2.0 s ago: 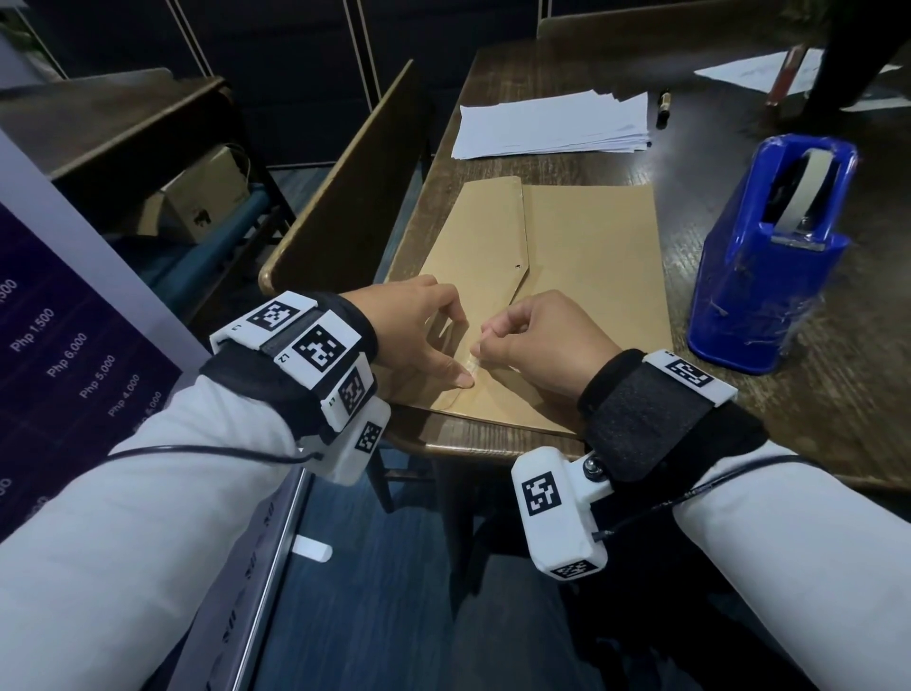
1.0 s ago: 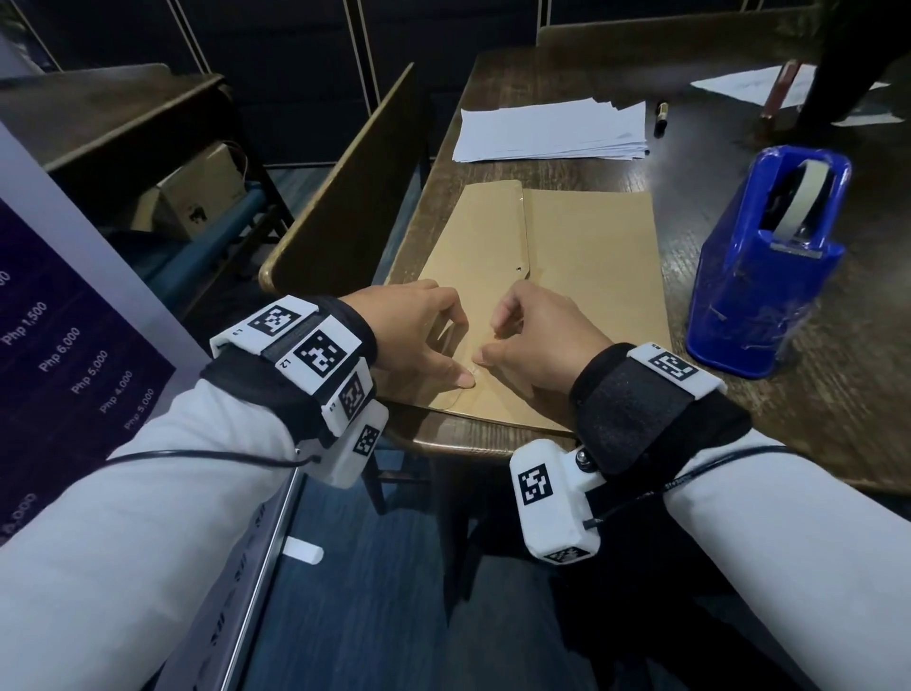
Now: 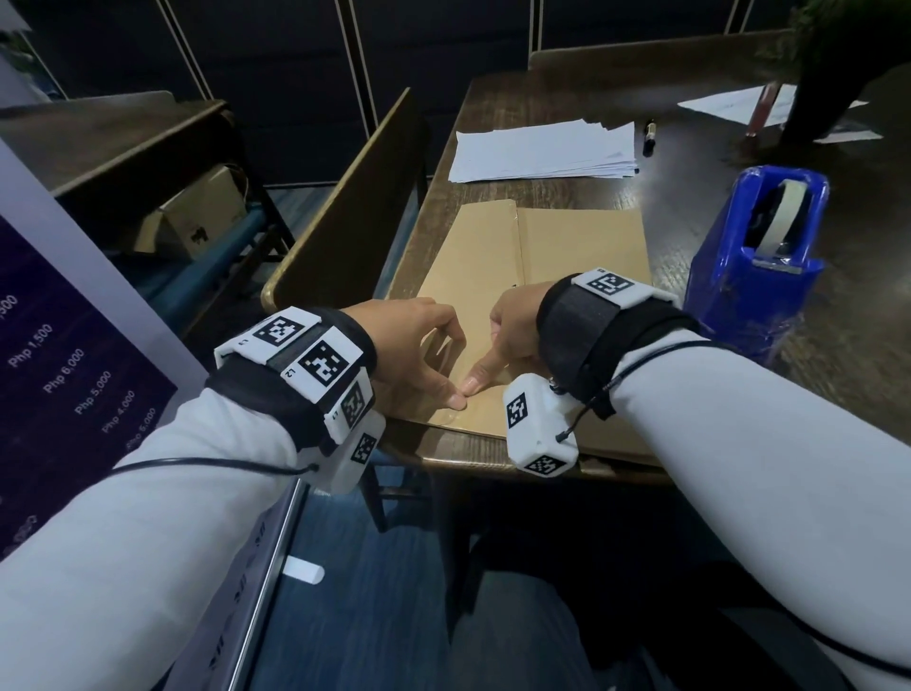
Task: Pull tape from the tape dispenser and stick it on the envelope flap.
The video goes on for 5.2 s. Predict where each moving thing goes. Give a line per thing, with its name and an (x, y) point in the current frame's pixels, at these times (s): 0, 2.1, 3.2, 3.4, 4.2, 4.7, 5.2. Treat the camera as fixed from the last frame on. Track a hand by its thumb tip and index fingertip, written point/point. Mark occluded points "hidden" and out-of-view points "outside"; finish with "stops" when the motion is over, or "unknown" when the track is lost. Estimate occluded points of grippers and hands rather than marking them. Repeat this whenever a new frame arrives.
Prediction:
left hand: (465, 411)/(462, 342) (463, 407)/(463, 340) (461, 406)/(461, 340) (467, 355)/(467, 328) (774, 221)/(759, 258) (783, 240)/(765, 282) (745, 250)/(749, 272)
right hand: (449, 401)/(500, 361) (483, 373)/(506, 356) (485, 346)/(511, 351) (528, 274)/(537, 285) (800, 160)/(786, 160) (816, 136)/(761, 189) (785, 149)/(755, 199)

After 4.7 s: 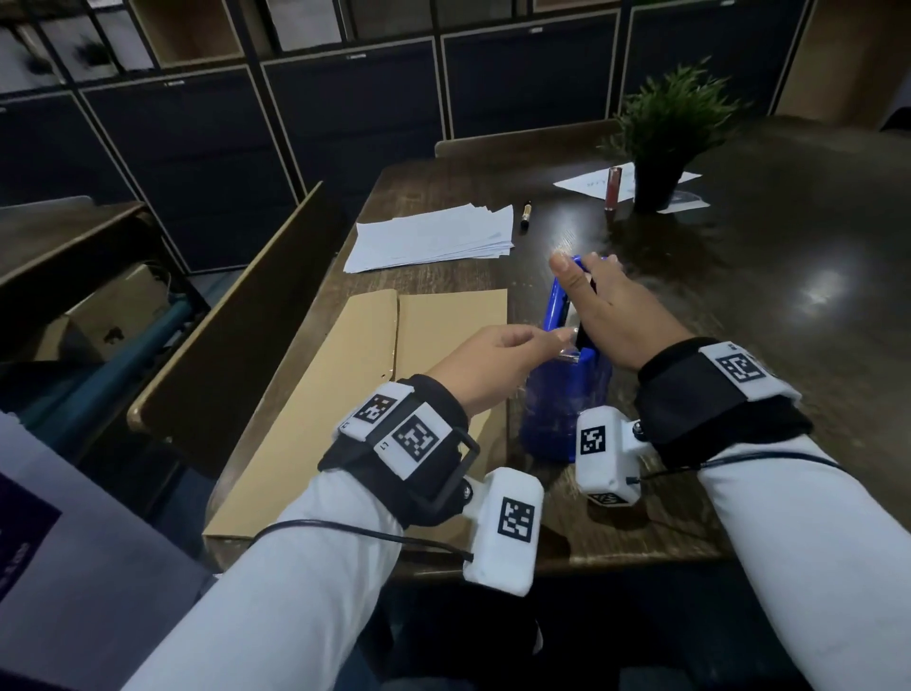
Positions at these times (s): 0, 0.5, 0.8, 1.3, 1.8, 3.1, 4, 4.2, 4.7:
left hand: (566, 331)/(569, 363) (541, 340)/(556, 356) (551, 311)/(562, 353) (559, 319)/(568, 331) (546, 334)/(558, 346) (549, 364)/(549, 386) (545, 373)/(533, 396) (544, 373)/(531, 394) (537, 378)/(521, 395)
right hand: (560, 252)/(570, 277) (545, 261)/(567, 286) (544, 266)/(569, 292) (540, 261)/(574, 285) (546, 255)/(556, 273) (538, 262)/(549, 264) (539, 270)/(556, 262) stops

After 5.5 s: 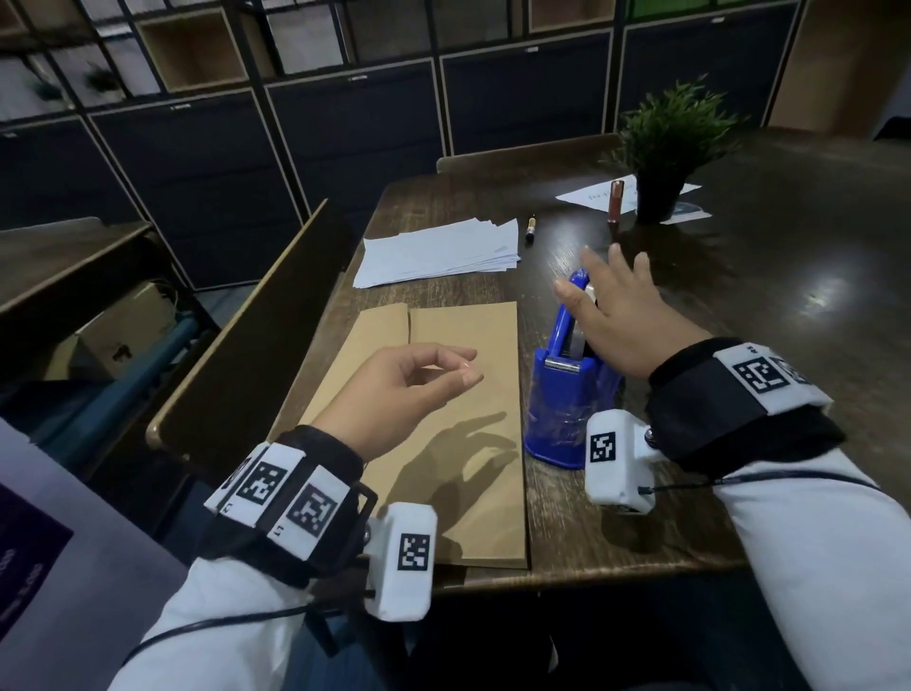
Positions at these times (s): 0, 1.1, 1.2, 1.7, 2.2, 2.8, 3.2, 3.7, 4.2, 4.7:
clear tape strip: (474, 370) (362, 365) (357, 370) (370, 410) (352, 465) (341, 495) (330, 483) (332, 499) (336, 502) (338, 508)
left hand: (477, 373)/(480, 383) (344, 404)/(381, 377) (334, 402)/(371, 385) (329, 420)/(349, 423) (317, 474)/(345, 468) (312, 498)/(333, 483) (313, 510)/(337, 485) (319, 482)/(335, 474) (320, 484)/(334, 475) (333, 506)/(331, 475)
right hand: (557, 285)/(581, 250) (365, 359)/(367, 358) (356, 366)/(360, 368) (373, 391)/(379, 404) (349, 446)/(362, 451) (344, 472)/(348, 475) (325, 458)/(337, 467) (334, 475)/(346, 481) (335, 478)/(357, 488) (340, 481)/(355, 493)

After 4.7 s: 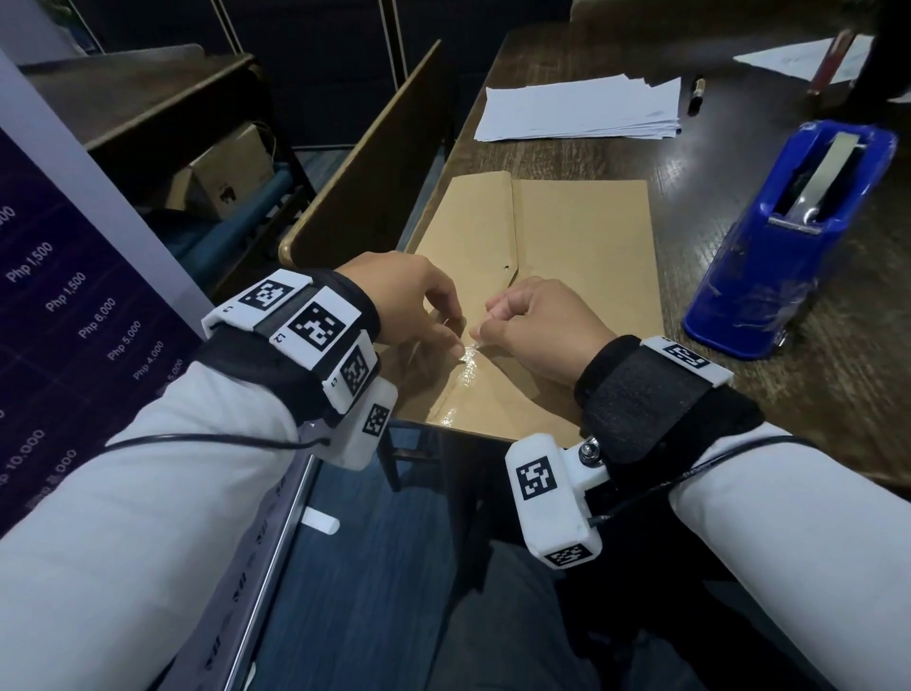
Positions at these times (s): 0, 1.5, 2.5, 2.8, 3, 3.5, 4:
right hand: (475, 325)/(485, 341) (476, 325)/(481, 336) (480, 333)/(492, 299) (489, 316)/(488, 305) (472, 309)/(512, 317) (452, 351)/(519, 322) (476, 321)/(523, 318)

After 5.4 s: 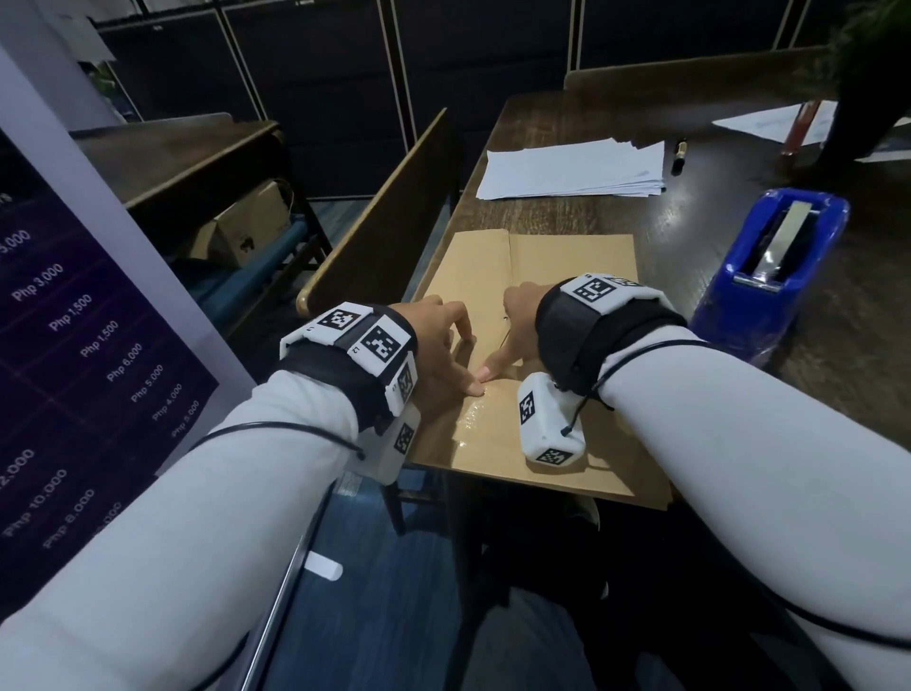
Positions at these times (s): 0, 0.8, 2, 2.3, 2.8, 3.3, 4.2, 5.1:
clear tape strip: hidden hidden hidden (793, 246) (793, 265) (779, 287) (765, 297) (730, 249)
left hand: (483, 394)/(469, 338) (506, 297)/(509, 294) (793, 257)/(782, 285) (801, 239)/(800, 271) (788, 264)/(798, 292) (779, 280)/(790, 312) (770, 292)/(781, 320) (741, 247)/(741, 279)
right hand: (471, 379)/(517, 335) (587, 254)/(569, 249) (781, 162)/(820, 252) (786, 161)/(816, 251) (794, 165)/(814, 253) (775, 172)/(816, 252) (777, 172)/(818, 250) (767, 177)/(809, 253)

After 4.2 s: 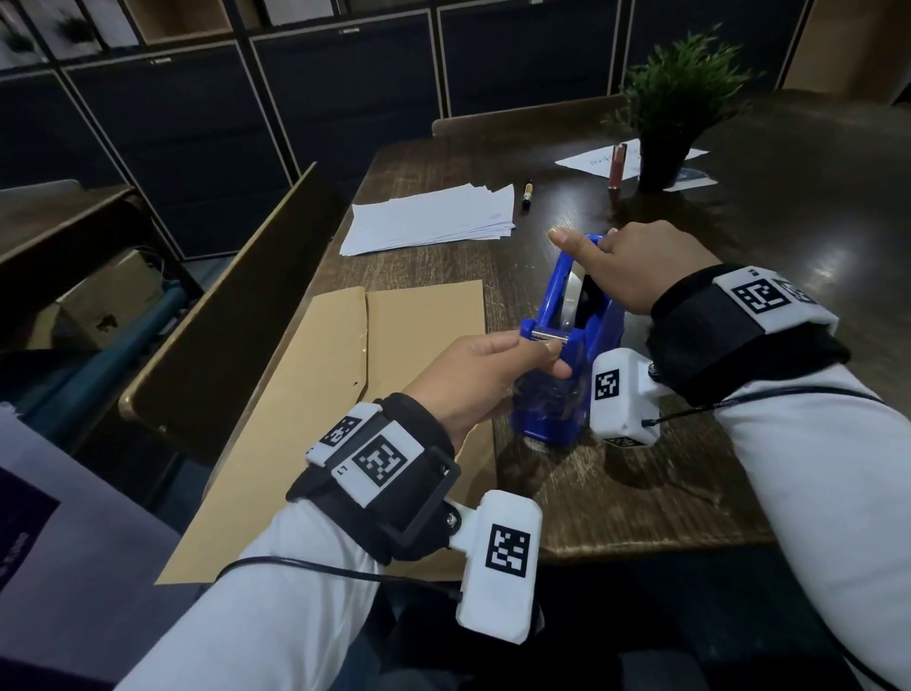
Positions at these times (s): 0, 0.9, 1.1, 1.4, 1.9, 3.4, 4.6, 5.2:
brown paper envelope: (359, 393) (359, 393) (359, 393) (359, 393) (359, 393) (359, 393) (337, 459) (341, 458)
clear tape strip: (554, 350) (503, 317) (472, 299) (445, 303) (409, 297) (330, 433) (339, 447) (337, 446)
left hand: (559, 344)/(568, 371) (509, 315)/(519, 343) (473, 306)/(490, 317) (424, 327)/(458, 307) (409, 344)/(436, 322) (311, 469)/(332, 411) (301, 455)/(331, 428) (319, 446)/(328, 423)
right hand: (551, 232)/(612, 289) (547, 235)/(605, 292) (549, 233)/(586, 260) (475, 247)/(466, 247) (404, 278)/(409, 286) (326, 407)/(332, 418) (320, 434)/(348, 430) (328, 430)/(345, 429)

